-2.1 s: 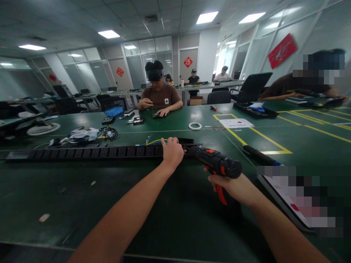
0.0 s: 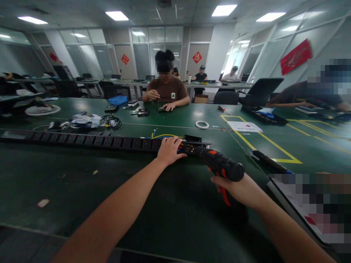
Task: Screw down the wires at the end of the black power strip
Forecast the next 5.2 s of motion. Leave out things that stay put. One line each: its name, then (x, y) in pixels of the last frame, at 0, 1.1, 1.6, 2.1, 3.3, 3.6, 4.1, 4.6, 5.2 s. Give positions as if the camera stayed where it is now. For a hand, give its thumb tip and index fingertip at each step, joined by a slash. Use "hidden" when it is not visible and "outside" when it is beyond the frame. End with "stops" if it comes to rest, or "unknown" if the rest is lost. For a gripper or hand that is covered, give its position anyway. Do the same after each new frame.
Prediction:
black and orange cordless drill: (223, 169) (223, 165) (223, 167) (223, 167) (230, 166) (230, 167) (228, 167) (225, 166) (230, 166)
left hand: (186, 154)/(182, 141) (186, 154)/(182, 140) (186, 153)/(182, 140) (186, 155)/(182, 140) (189, 150)/(188, 146) (191, 151)/(189, 152) (197, 154)/(197, 151) (198, 149)/(198, 151) (194, 149)/(195, 151)

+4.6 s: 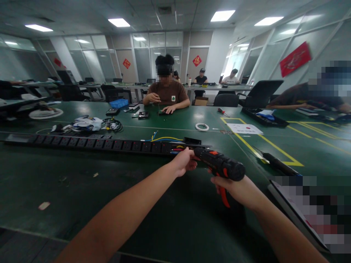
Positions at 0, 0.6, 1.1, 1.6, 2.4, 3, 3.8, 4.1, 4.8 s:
black and orange cordless drill: (223, 168) (227, 169) (230, 169) (232, 169) (230, 169) (221, 169) (219, 169) (219, 168) (215, 152)
left hand: (196, 152)/(197, 154) (192, 152)/(194, 154) (187, 149)/(187, 150) (188, 147)/(186, 151) (188, 147)/(187, 150) (189, 154)/(181, 143) stops
right hand: (210, 180)/(210, 173) (213, 180)/(211, 174) (216, 180)/(214, 174) (217, 180)/(214, 173) (217, 181)/(213, 173) (209, 180)/(208, 174) (206, 180)/(206, 174) (205, 179)/(205, 173) (197, 162)/(207, 167)

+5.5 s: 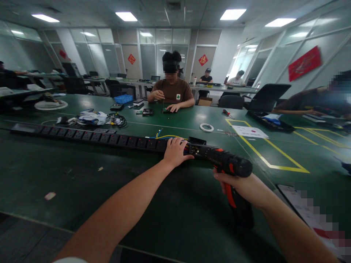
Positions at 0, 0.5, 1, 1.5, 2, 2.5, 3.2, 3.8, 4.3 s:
black and orange cordless drill: (230, 165) (232, 168) (233, 169) (234, 171) (238, 171) (243, 174) (237, 174) stops
left hand: (195, 156)/(187, 142) (195, 155)/(187, 142) (195, 156)/(187, 142) (194, 155)/(187, 141) (195, 151)/(192, 144) (194, 148)/(192, 148) (127, 157)/(129, 156) (140, 141)/(140, 140) (188, 152)/(182, 142)
right hand: (213, 175)/(214, 174) (215, 177)/(215, 175) (217, 178)/(216, 174) (216, 180)/(216, 176) (219, 180)/(218, 176) (223, 183)/(220, 177) (220, 184)/(219, 180) stops

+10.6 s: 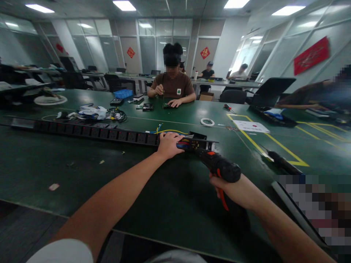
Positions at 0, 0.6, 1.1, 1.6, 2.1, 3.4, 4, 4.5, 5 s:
black and orange cordless drill: (222, 169) (223, 169) (220, 169) (225, 165) (230, 157) (229, 161) (221, 167) (222, 168) (225, 163)
right hand: (210, 183)/(211, 181) (211, 183)/(214, 184) (210, 183)/(209, 180) (208, 176)/(211, 174) (211, 170)/(215, 169) (215, 176)/(216, 171) (213, 181)/(217, 178) (213, 181)/(217, 178) (207, 175)/(208, 171)

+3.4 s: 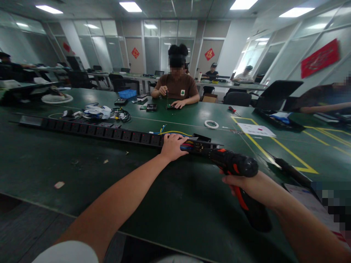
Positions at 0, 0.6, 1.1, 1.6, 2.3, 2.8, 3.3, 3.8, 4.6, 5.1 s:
black and orange cordless drill: (236, 166) (227, 171) (228, 173) (232, 168) (226, 170) (225, 166) (223, 164) (224, 163) (227, 169) (228, 169)
right hand: (221, 180)/(221, 176) (219, 186)/(223, 183) (219, 186)/(223, 183) (213, 179)/(214, 175) (225, 183)/(226, 180) (220, 178)/(223, 180) (220, 177)/(222, 177) (221, 178)/(225, 177) (220, 182)/(226, 181) (219, 182)/(226, 182)

